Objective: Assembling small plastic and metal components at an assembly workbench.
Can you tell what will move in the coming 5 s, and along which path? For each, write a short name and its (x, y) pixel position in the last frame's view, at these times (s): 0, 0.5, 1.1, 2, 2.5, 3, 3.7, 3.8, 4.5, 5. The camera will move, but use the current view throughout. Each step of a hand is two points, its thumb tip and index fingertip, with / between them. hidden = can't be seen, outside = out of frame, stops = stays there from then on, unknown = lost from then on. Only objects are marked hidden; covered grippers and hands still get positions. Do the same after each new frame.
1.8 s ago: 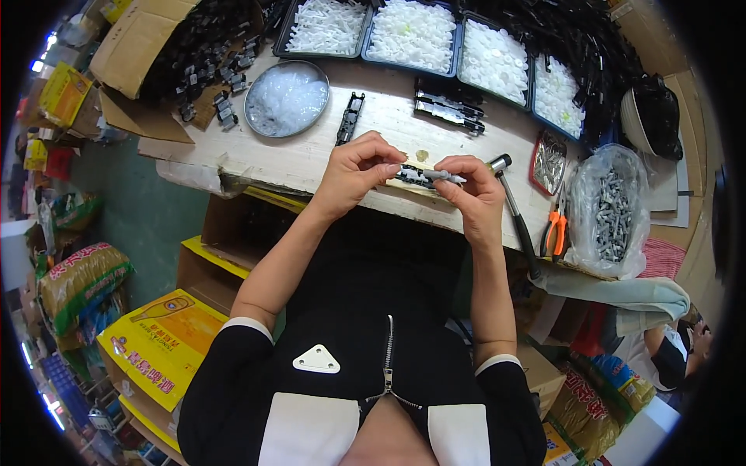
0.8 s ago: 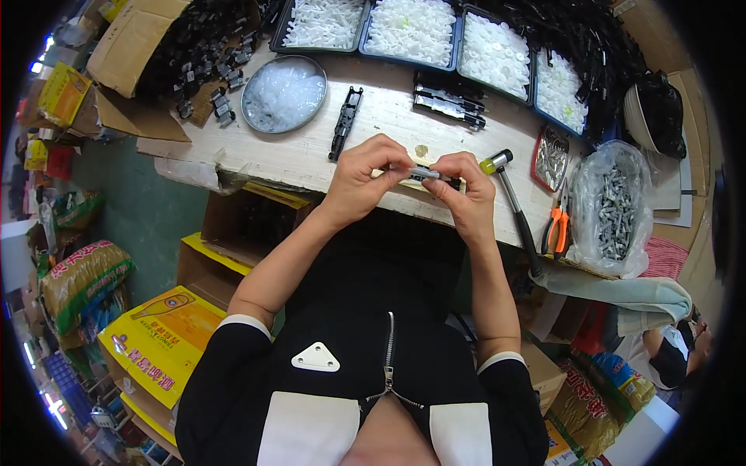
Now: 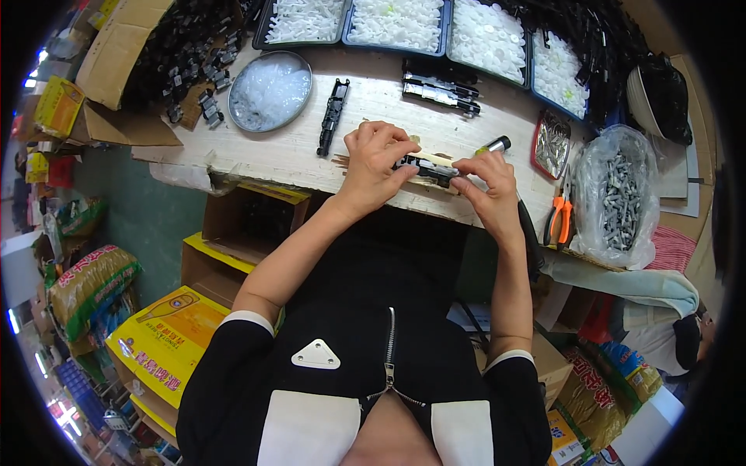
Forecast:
long black plastic cover: hidden hidden hidden hidden hidden hidden (513, 38) (493, 77) (406, 161) (420, 166)
left hand: (412, 172)/(415, 151) (413, 173)/(416, 151) (413, 170)/(412, 167) (406, 176)/(412, 172) (409, 178)/(411, 173) (410, 174)/(412, 170) (412, 170)/(412, 163) (409, 166)/(409, 149) (382, 166)/(389, 140) (381, 168)/(399, 157)
right hand: (457, 182)/(461, 167) (448, 181)/(450, 168) (462, 186)/(448, 171) (461, 183)/(449, 180) (557, 18)/(564, 12) (523, 1)/outside (519, 67)/(524, 52) (501, 111)/(508, 89) (425, 177)/(428, 154) (482, 178)/(488, 161)

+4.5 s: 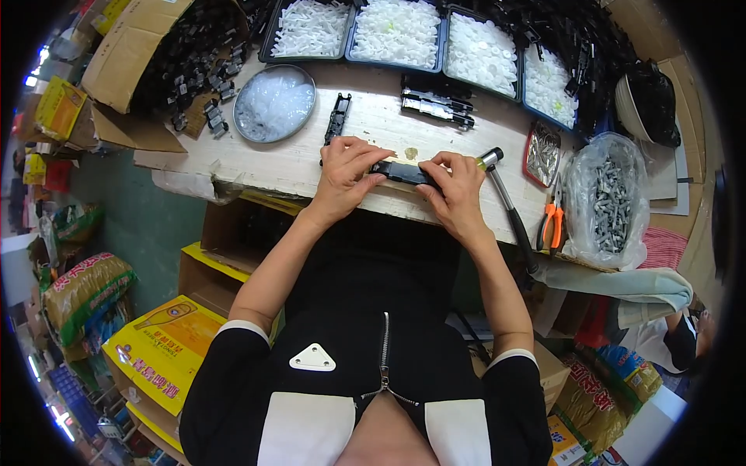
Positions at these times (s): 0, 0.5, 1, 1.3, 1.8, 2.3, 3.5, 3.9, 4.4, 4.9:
yellow-faced mallet with black handle: (506, 200) (506, 200) (501, 195) (475, 213) (488, 210) (449, 209) (486, 176) (504, 198) (508, 210) (508, 210)
black plastic chassis with gears: (407, 178) (407, 178) (407, 178) (407, 178) (407, 178) (407, 178) (407, 178) (429, 171) (430, 148) (430, 129)
long black plastic cover: (404, 172) (418, 177) (420, 178) (419, 177) (422, 181) (423, 176) (430, 181) (430, 166) (430, 146) (430, 126)
long black plastic chassis: (337, 121) (337, 121) (337, 121) (337, 121) (337, 121) (337, 121) (337, 121) (337, 121) (337, 121) (347, 136)
left hand: (382, 177)/(389, 153) (381, 179)/(398, 168) (374, 175)/(414, 173) (373, 175)/(416, 176) (378, 177)/(414, 176) (382, 172)/(409, 145) (406, 197)/(419, 185) (412, 169)/(423, 160) (327, 106)/(328, 100) (239, 128)/(228, 125)
right hand: (423, 188)/(426, 165) (477, 187)/(482, 171) (498, 197)/(503, 187) (468, 214)/(469, 201) (472, 202)/(476, 196) (432, 199)/(432, 189) (472, 168)/(473, 163) (507, 196)/(512, 187) (411, 146)/(407, 137) (343, 122)/(352, 108)

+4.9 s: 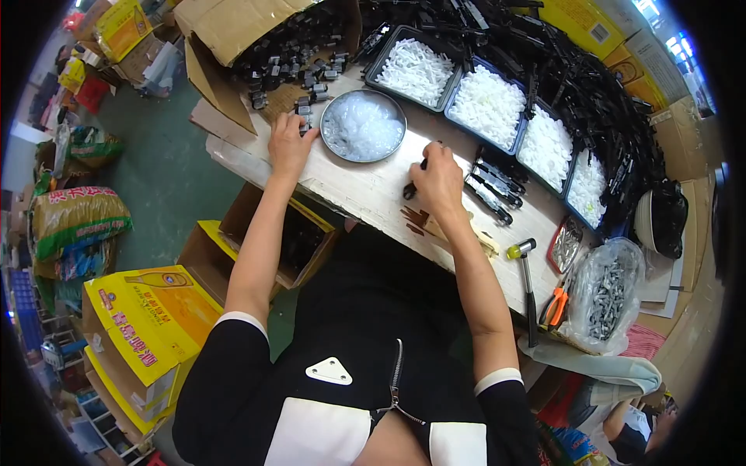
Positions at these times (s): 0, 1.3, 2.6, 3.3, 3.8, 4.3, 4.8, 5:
long black plastic chassis: (417, 179) (460, 228) (486, 245) stops
small black and silver motor: (303, 127) (441, 218) stops
small white plastic gear: hidden hidden hidden (482, 108) (480, 230) (473, 237) (471, 234) (471, 228)
thin metal axle: hidden hidden hidden hidden (497, 230) (487, 227) (477, 224) (473, 222)
left hand: (313, 131)/(304, 124) (434, 223)/(442, 210) (478, 133)/(475, 116) (486, 108)/(490, 105) (481, 233)/(494, 215) (474, 240)/(487, 217) (472, 238)/(484, 216) (471, 233)/(482, 215)
right hand: (416, 165)/(427, 156) (463, 233)/(466, 219) (564, 251)/(571, 247) (566, 237)/(566, 234) (510, 235)/(508, 230) (498, 238)/(490, 232) (491, 237)/(485, 231) (490, 233)/(485, 226)

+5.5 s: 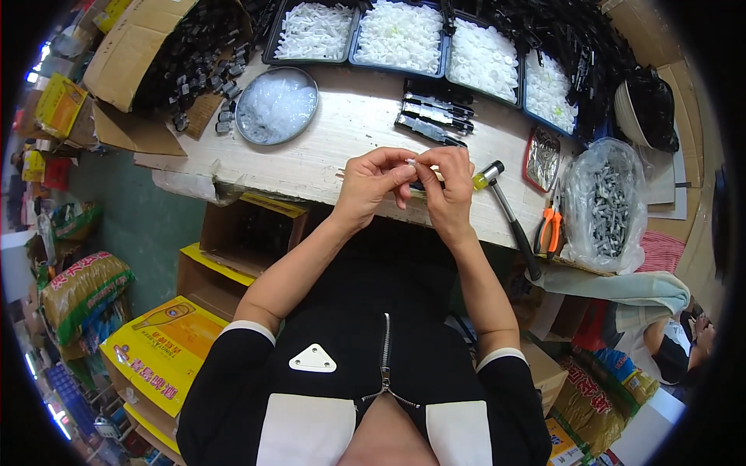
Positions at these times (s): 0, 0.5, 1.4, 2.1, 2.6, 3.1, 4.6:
small white plastic gear: hidden hidden hidden (461, 152) (428, 175) (415, 172) hidden
thin metal axle: hidden hidden hidden (468, 148) (434, 171) (419, 173) hidden
left hand: (409, 169)/(415, 157) (390, 165)/(392, 154) (481, 70)/(482, 64) (454, 152)/(456, 150) (422, 175)/(425, 172) (408, 172)/(413, 170) (535, 101)/(534, 94)
right hand: (418, 167)/(420, 162) (409, 174)/(408, 172) (477, 169)/(480, 164) (479, 149)/(478, 144) (439, 165)/(439, 166) (425, 175)/(427, 170) (534, 162)/(539, 160)

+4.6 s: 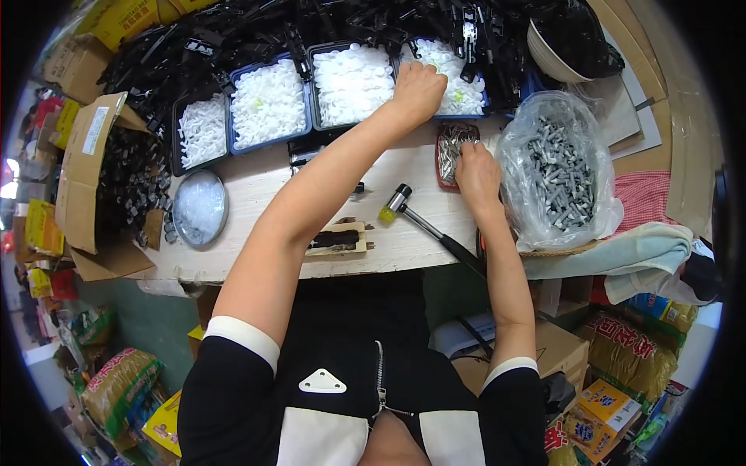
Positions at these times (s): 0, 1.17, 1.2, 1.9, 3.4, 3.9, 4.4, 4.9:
left hand: (437, 95)/(434, 87) (297, 235)/(301, 225) (296, 235)/(300, 225) (295, 232)/(299, 224) (321, 246)/(317, 243) (309, 238)/(303, 231) (212, 127)/(207, 118) (219, 105)/(219, 101)
right hand: (461, 158)/(466, 154) (320, 222)/(314, 221) (320, 222)/(313, 220) (309, 225)/(301, 221) (333, 241)/(332, 238) (449, 168)/(444, 159) (550, 180)/(558, 167) (556, 172)/(560, 165)

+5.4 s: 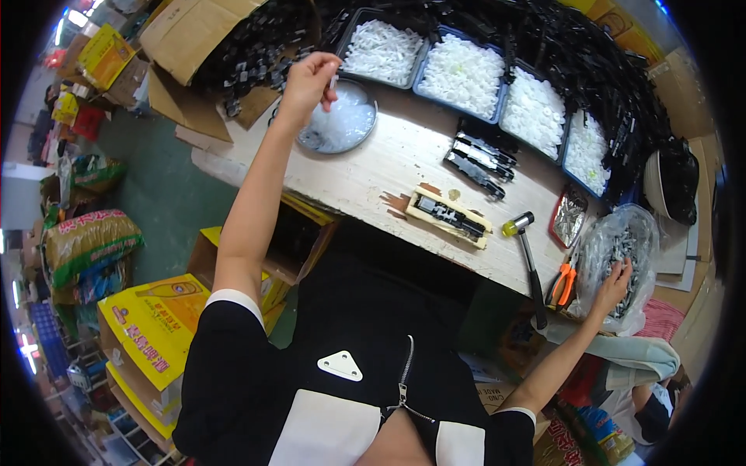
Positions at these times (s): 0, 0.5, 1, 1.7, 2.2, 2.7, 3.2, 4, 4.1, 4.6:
small white plastic shaft: (333, 83) (315, 137) (314, 137) (442, 198) (451, 198) (439, 215) hidden hidden hidden hidden
grey metal weight: hidden hidden (607, 244) (459, 211) (464, 212) (450, 218) (469, 222) (463, 221) stops
left hand: (333, 64)/(339, 65) (310, 137)/(313, 131) (312, 136)/(313, 128) (433, 196)/(439, 190) (441, 202)/(454, 195) (444, 203)/(448, 203) (443, 220)/(449, 204) (446, 223)/(451, 206) (445, 223)/(450, 210) (445, 221)/(447, 218)
right hand: (619, 263)/(626, 257) (614, 249)/(622, 244) (600, 244)/(606, 237) (461, 221)/(472, 219) (466, 222)/(477, 220) (466, 230)/(465, 223) (486, 234)/(492, 223) (476, 231)/(480, 220) (477, 231)/(479, 220) (486, 241)/(477, 231)

